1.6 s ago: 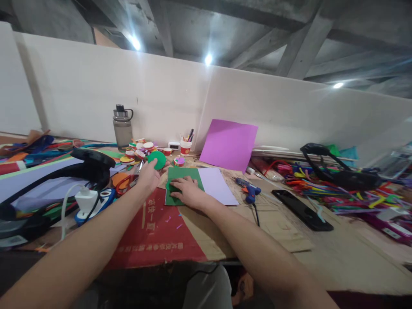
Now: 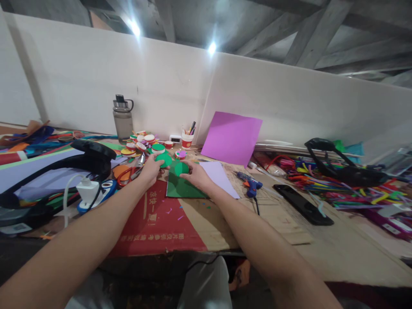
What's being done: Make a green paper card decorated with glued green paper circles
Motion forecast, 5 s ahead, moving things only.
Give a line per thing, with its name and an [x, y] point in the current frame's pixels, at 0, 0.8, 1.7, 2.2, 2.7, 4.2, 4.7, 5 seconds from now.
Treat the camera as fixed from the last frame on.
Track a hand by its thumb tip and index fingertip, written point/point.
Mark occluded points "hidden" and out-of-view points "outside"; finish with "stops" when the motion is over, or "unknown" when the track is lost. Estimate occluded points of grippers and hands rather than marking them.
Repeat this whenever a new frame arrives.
large green paper circle: [164, 160] [165, 166] [176, 164] [176, 166] [176, 167] [187, 159] [184, 164] [182, 166]
small green paper circle: [181, 169] [176, 179] [177, 169] hidden hidden [183, 165] hidden hidden
left hand: [167, 161]/[164, 153] [166, 167]/[167, 156] [179, 168]/[178, 156] [180, 165]/[179, 166] [181, 168]/[178, 166] [184, 167]/[185, 167] [184, 168]/[185, 167] [185, 170]/[184, 169]
right hand: [180, 176]/[179, 161] [173, 186]/[174, 174] [181, 172]/[180, 155] [179, 175]/[178, 157] [175, 179]/[173, 158] [191, 159]/[193, 163] [187, 166]/[187, 164] [186, 166]/[187, 165]

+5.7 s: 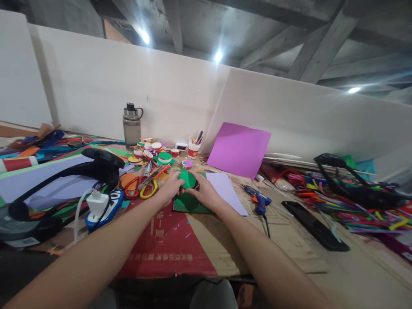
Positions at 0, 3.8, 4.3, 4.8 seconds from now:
large green paper circle: [187, 179] [176, 168] [189, 176] [192, 183]
left hand: [187, 182]/[186, 179] [175, 168]/[171, 168] [191, 178]/[189, 174] [189, 173]/[190, 173]
right hand: [185, 190]/[187, 171] [182, 160]/[181, 156] [207, 167]/[202, 167] [196, 180]/[191, 173]

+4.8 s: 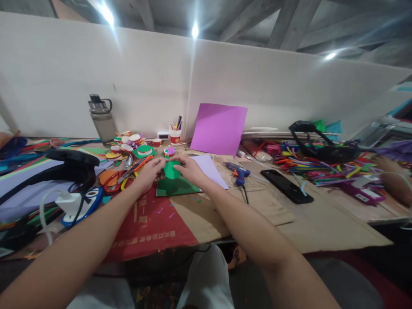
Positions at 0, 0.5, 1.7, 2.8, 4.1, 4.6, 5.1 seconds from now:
large green paper circle: [172, 170] [157, 211] [155, 217] stops
left hand: [166, 161]/[168, 161] [158, 161]/[159, 165] [160, 169]/[163, 171] [155, 162]/[157, 163] [153, 163]/[163, 159] [156, 152]/[157, 158] [164, 162]/[165, 169]
right hand: [174, 167]/[169, 161] [158, 207]/[146, 205] [165, 176]/[161, 177] [175, 170]/[171, 170] [165, 163]/[167, 154] [168, 164]/[169, 164] [166, 163]/[167, 174]

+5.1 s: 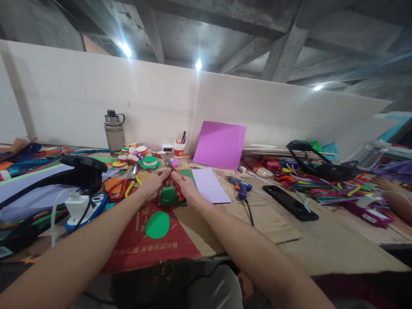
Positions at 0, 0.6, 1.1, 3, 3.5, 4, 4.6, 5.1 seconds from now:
red utility knife: [174, 178] [173, 177] [174, 177] hidden [145, 178] stops
left hand: [171, 170]/[171, 177] [171, 169]/[170, 176] [170, 169]/[170, 176] [172, 175]/[170, 186] [171, 175]/[168, 188] [172, 178]/[167, 190] [164, 177]/[164, 182] [166, 178]/[165, 184]

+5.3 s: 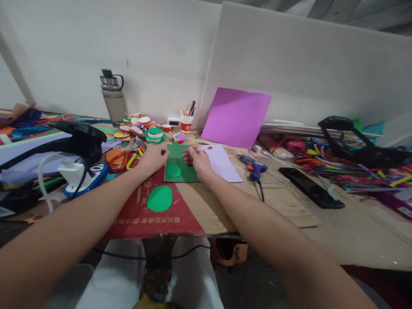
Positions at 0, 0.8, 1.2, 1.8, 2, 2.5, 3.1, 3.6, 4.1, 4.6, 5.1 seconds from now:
white pen with red ends: [198, 149] [202, 149] [216, 140] [205, 150] [205, 150] [200, 142] [202, 147] [199, 148] stops
left hand: [168, 152]/[166, 158] [171, 151]/[168, 158] [178, 148]/[177, 152] [179, 152]/[177, 155] [178, 159]/[177, 161] [177, 172]/[179, 167] [178, 177]/[180, 168] [177, 166]/[179, 167] [176, 177]/[177, 169] [176, 165]/[177, 164] [175, 177]/[177, 181]
right hand: [189, 147]/[188, 150] [194, 144]/[192, 147] [211, 135]/[206, 139] [196, 146]/[194, 145] [195, 146]/[194, 146] [188, 138]/[186, 144] [190, 144]/[188, 149] [193, 142]/[189, 152] stops

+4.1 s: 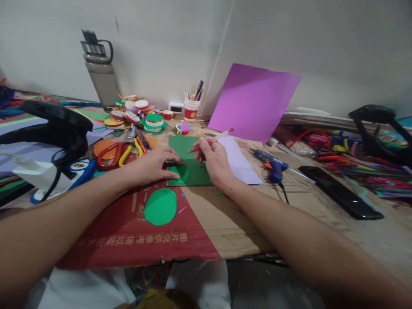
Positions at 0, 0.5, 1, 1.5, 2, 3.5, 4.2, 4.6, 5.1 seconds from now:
white pen with red ends: [210, 141] [210, 142] [210, 142] [207, 142] [208, 143] [208, 145] [200, 153] stops
left hand: [180, 176]/[181, 165] [180, 162]/[181, 160] [179, 177]/[181, 182] [176, 179]/[180, 180] [174, 173]/[180, 176] [184, 178]/[179, 179] stops
right hand: [200, 134]/[196, 146] [202, 134]/[197, 145] [200, 134]/[195, 147] [195, 142]/[193, 152] [197, 143]/[195, 153] [194, 145]/[194, 156] [188, 157]/[188, 166] [188, 158]/[188, 166] [188, 159]/[189, 169]

